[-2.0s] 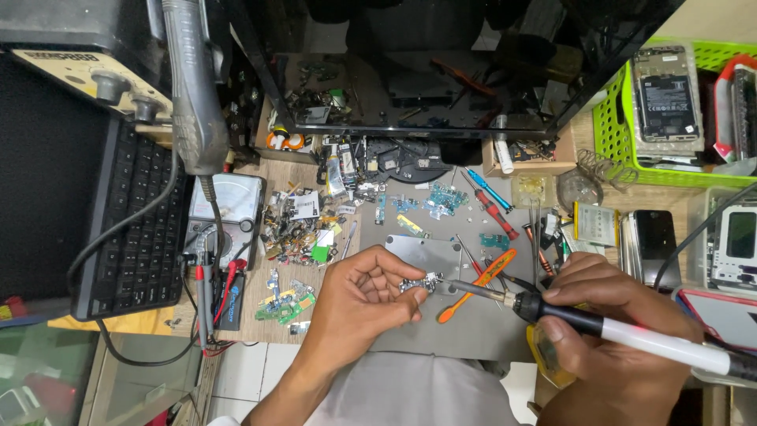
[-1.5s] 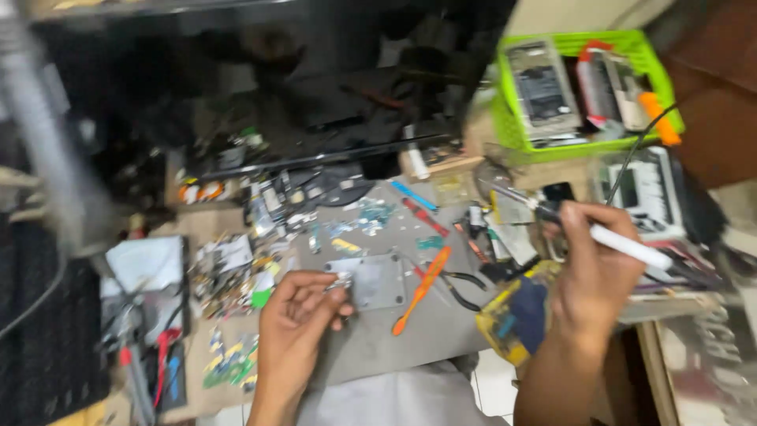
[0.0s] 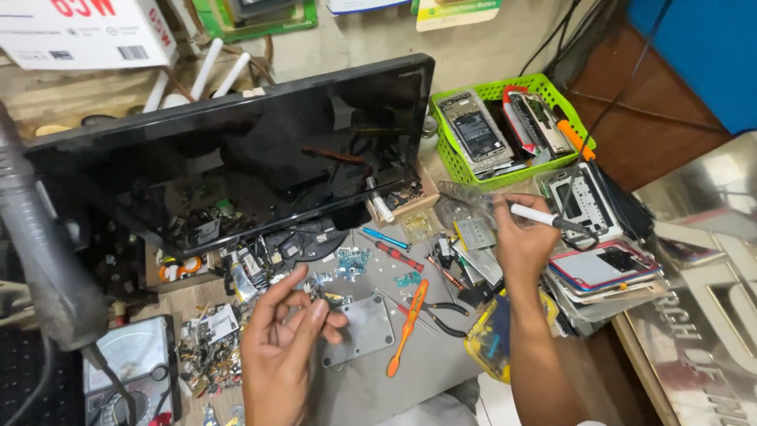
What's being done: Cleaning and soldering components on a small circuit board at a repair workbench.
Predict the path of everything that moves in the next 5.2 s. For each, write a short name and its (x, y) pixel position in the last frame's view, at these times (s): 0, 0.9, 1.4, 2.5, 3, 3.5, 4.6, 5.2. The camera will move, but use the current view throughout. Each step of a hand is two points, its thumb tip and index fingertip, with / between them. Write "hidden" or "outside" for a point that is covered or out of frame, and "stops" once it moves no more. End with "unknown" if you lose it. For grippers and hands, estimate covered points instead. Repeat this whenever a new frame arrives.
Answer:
small dark circuit board: (324, 297) (379, 236) (377, 243) (369, 245) (374, 246) (386, 261) (385, 267) (388, 268)
left hand: (322, 312)/(301, 265) (361, 251)/(360, 216) (358, 262)/(357, 232) (349, 263)/(347, 237) (352, 262)/(351, 234) (358, 271)/(366, 237) stops
right hand: (497, 198)/(503, 200) (388, 266)/(395, 227) (392, 263)/(400, 236) (388, 260)/(396, 235) (389, 264)/(403, 238) (396, 278)/(417, 257) (386, 292)/(412, 269) (389, 291)/(416, 268)

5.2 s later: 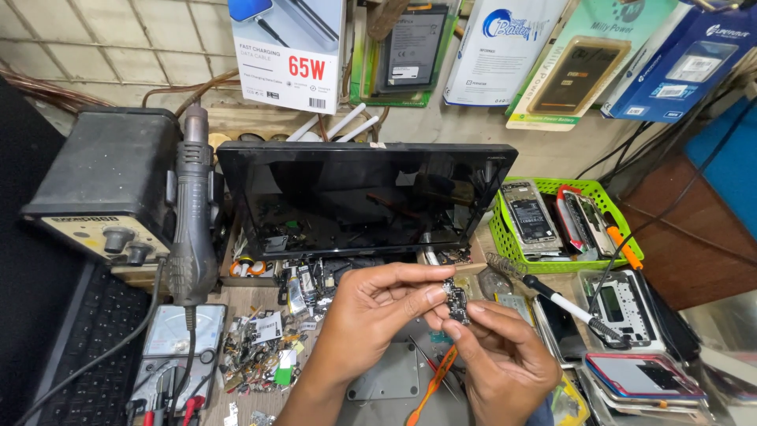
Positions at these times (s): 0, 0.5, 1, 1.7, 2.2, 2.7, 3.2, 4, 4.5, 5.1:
small dark circuit board: (457, 303) (457, 305) (452, 315) (440, 315) (434, 320) (426, 319) (425, 321) (425, 313) (420, 317) (421, 319)
left hand: (441, 297)/(453, 272) (443, 299)/(453, 276) (441, 304)/(455, 282) (427, 304)/(445, 281) (425, 306)/(443, 287) (420, 304)/(440, 285) (423, 312)/(428, 289) (429, 332)/(423, 305) (425, 335)/(413, 314) (425, 337)/(417, 315)
right hand: (446, 327)/(476, 312) (449, 328)/(476, 312) (438, 336)/(470, 325) (426, 339)/(456, 324) (420, 343)/(454, 333) (409, 338)/(446, 333) (449, 316)/(451, 295) (448, 317)/(454, 308) stops

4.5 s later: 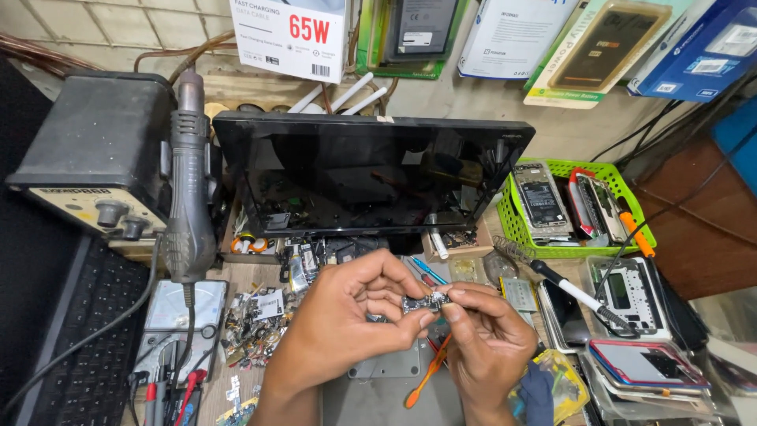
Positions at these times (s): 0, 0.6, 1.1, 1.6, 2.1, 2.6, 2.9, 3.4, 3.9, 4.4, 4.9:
small dark circuit board: (425, 303) (425, 305) (426, 306) (427, 306) (399, 335) (383, 350) stops
slim metal blade tool with red grip: (436, 348) (436, 348) (436, 348) (436, 348) (436, 348) (436, 348) (431, 345) (455, 327) (438, 385) (440, 368) (436, 364)
orange toothbrush: (432, 368) (432, 368) (432, 368) (432, 368) (432, 368) (432, 368) (432, 368) (447, 350) (447, 329) stops
left hand: (429, 322)/(417, 300) (430, 323)/(421, 301) (431, 327)/(427, 298) (430, 323)/(431, 297) (404, 343)/(407, 325) (389, 354)/(389, 342) stops
right hand: (448, 305)/(455, 297) (449, 308)/(457, 297) (449, 309)/(456, 299) (449, 310)/(455, 297) (512, 311)/(516, 302) (452, 337)/(457, 332) (432, 347)/(437, 346) (462, 318)/(470, 316) (421, 384)/(431, 375) (420, 360)/(436, 351) (416, 358)/(432, 350)

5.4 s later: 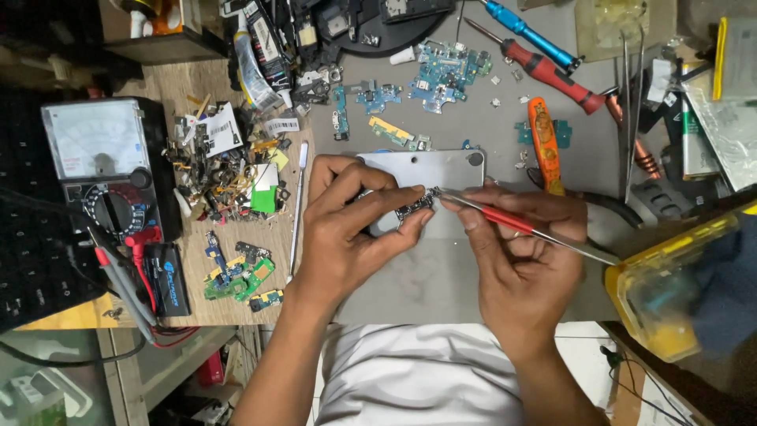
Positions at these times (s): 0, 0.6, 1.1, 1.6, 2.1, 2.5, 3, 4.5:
slim metal blade tool with red grip: (516, 224) (508, 224) (509, 223) (512, 216) (512, 205) stops
right hand: (469, 213)/(501, 200) (467, 206)/(491, 212) (467, 207)/(495, 211) (465, 200)/(491, 203) (464, 197)/(502, 191) (464, 194)/(497, 200) (467, 192)/(500, 204) (466, 190)/(487, 200)

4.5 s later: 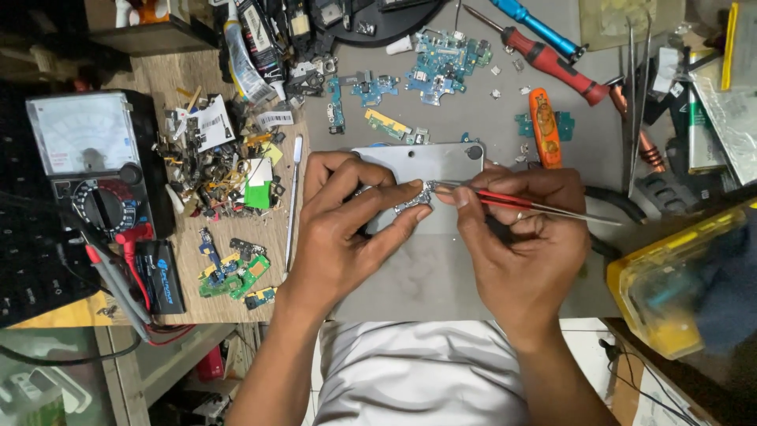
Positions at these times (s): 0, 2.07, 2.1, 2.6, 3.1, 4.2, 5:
slim metal blade tool with red grip: (515, 202) (498, 208) stops
left hand: (425, 207)/(419, 187) (409, 202)/(401, 196) (411, 204)/(402, 196) (417, 213)/(404, 211) (420, 207)/(409, 202) (418, 196)/(407, 189) (413, 203)/(403, 191)

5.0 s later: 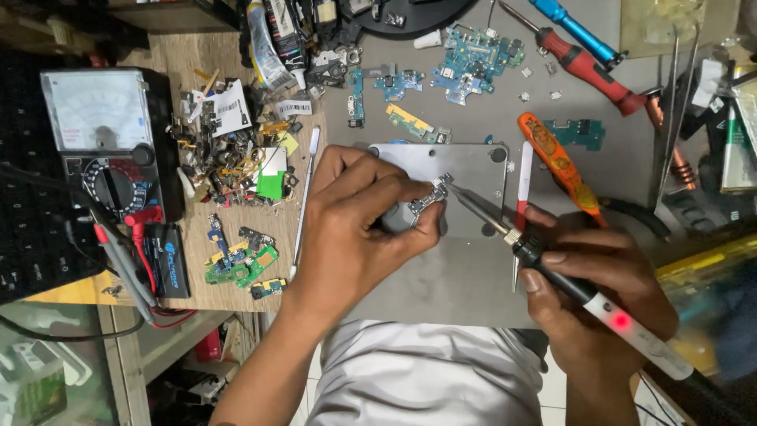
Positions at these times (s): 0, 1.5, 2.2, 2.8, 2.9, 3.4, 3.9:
black and white soldering iron: (589, 299) (625, 298) (608, 290) (621, 288) (619, 288) (607, 282) (603, 280)
right hand: (526, 271)/(554, 261) (558, 261)/(584, 251) (540, 265)/(562, 244) (550, 253)/(571, 242) (549, 252)/(571, 241) (536, 250)/(554, 242) (527, 248)/(551, 240)

